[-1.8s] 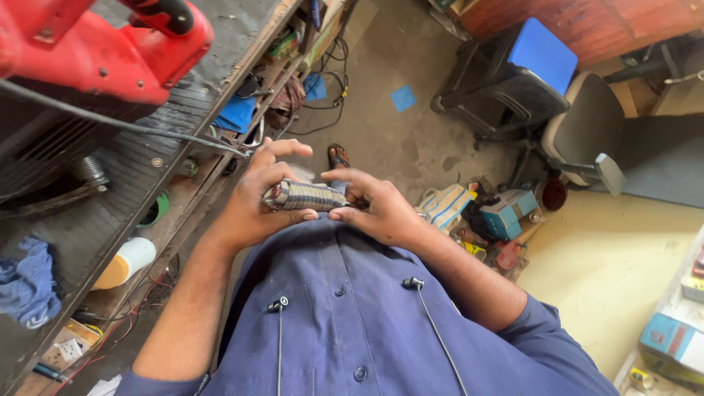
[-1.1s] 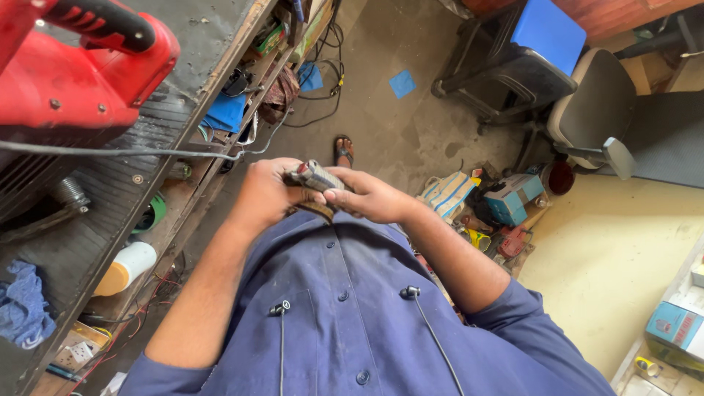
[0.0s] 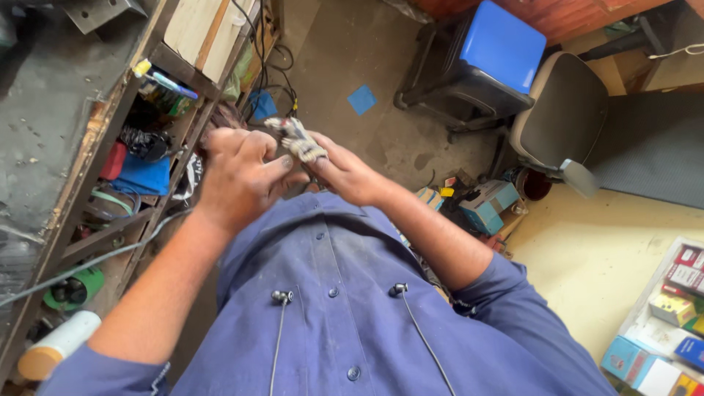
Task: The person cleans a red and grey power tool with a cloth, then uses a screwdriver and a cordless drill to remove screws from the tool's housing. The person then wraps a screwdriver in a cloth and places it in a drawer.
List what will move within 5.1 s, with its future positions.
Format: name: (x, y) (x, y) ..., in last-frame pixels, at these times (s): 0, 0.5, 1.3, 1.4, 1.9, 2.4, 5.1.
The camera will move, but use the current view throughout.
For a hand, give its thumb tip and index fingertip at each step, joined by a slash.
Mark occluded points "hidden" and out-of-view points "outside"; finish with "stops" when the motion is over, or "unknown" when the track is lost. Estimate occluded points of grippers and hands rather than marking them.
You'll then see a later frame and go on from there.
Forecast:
screwdriver wrapped in checked cloth: (300, 143) (266, 112) (287, 66) (303, 53) (313, 51) (263, 15) hidden
left hand: (296, 169)/(301, 156) (240, 119)/(234, 110) (276, 87)/(271, 88) (292, 77)/(289, 78) (286, 62)/(254, 35) (225, 15)/outside unknown
right hand: (307, 157)/(291, 130) (276, 133)/(270, 115) (297, 82)/(280, 62) (307, 72)/(280, 55) (322, 60)/(323, 50) (262, 12)/(260, 9) unknown

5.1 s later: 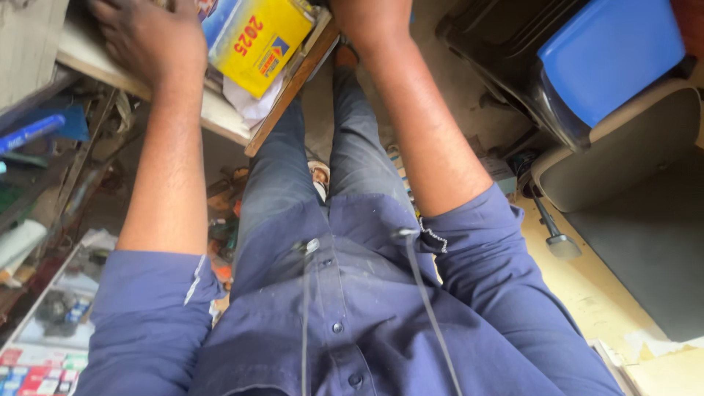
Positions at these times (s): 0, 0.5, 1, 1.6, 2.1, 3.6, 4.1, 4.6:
screwdriver wrapped in checked cloth: hidden hidden outside (323, 25) outside (365, 134) (380, 130) (369, 102)
wooden drawer: (209, 61) (209, 61) (209, 61) outside outside (276, 37) (276, 37) (260, 38)
yellow 2025 calendar booklet: hidden (230, 13) outside (273, 37) stops

